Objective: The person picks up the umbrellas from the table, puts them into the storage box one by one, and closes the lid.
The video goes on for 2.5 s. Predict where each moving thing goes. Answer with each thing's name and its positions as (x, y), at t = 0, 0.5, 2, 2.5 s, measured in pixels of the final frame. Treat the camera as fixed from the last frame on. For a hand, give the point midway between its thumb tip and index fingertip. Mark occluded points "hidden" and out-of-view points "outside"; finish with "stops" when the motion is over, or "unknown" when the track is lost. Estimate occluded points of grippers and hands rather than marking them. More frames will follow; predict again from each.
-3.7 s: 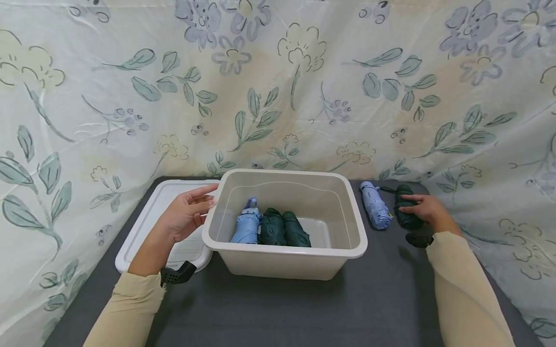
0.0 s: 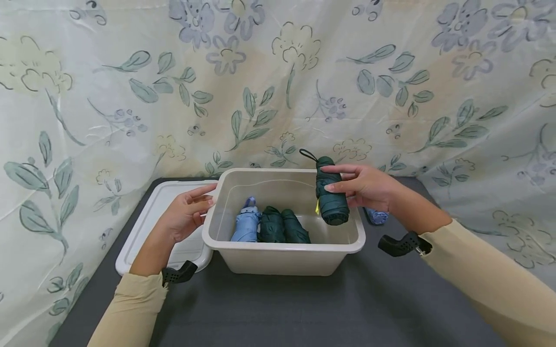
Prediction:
dark green umbrella with wrist loop: (331, 191) (318, 198) (303, 220) (305, 226)
right hand: (327, 177) (311, 187) (295, 216) (303, 216)

